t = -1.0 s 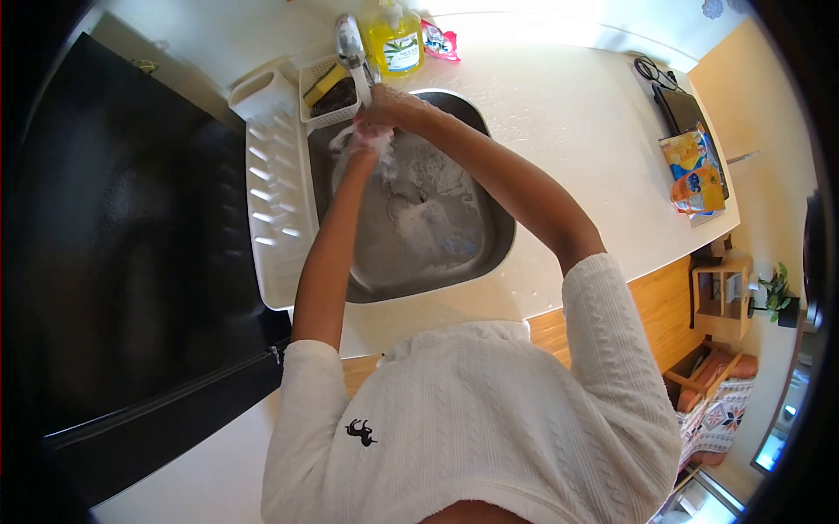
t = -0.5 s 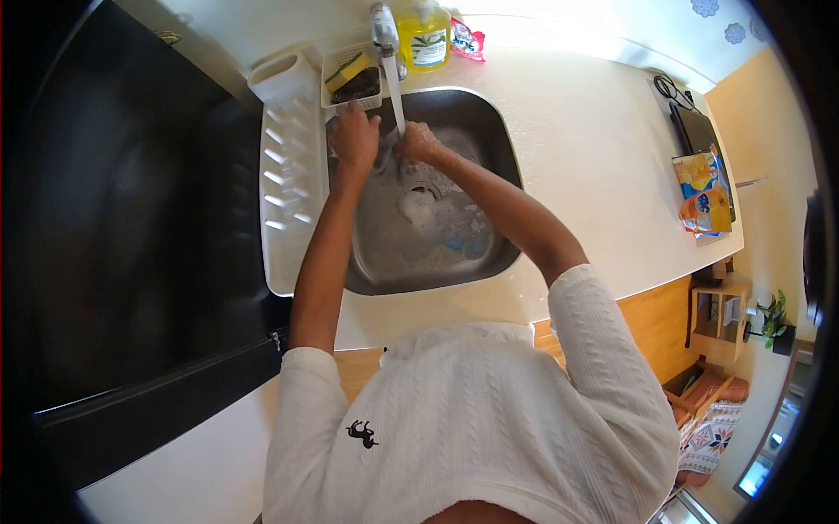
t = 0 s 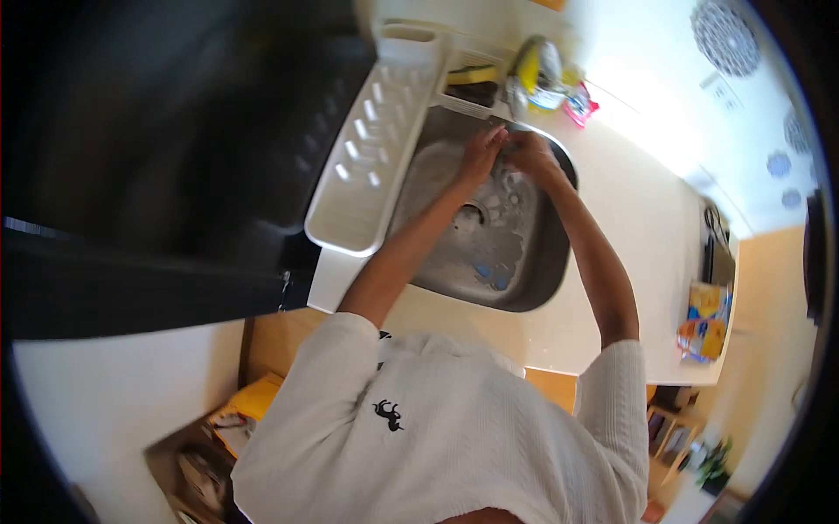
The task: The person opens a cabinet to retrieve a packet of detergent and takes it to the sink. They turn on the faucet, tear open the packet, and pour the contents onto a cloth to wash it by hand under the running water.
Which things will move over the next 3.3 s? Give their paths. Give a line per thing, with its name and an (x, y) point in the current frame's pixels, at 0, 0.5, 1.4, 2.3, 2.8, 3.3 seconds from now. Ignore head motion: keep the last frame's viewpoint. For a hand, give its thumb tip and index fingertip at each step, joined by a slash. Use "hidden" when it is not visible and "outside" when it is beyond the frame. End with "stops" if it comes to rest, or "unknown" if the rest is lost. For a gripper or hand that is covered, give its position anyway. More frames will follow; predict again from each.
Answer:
small light gray cloth: (506, 149) (521, 150) (544, 191) (491, 229) (505, 434) outside
left hand: (505, 146)/(496, 117) (541, 161)/(546, 143) (566, 159)/(565, 162) (507, 180)/(493, 202) (545, 223)/(521, 229) outside
right hand: (504, 160)/(508, 147) (502, 170)/(488, 155) (528, 194)/(514, 191) (478, 234)/(482, 235) (534, 301)/(559, 283) outside

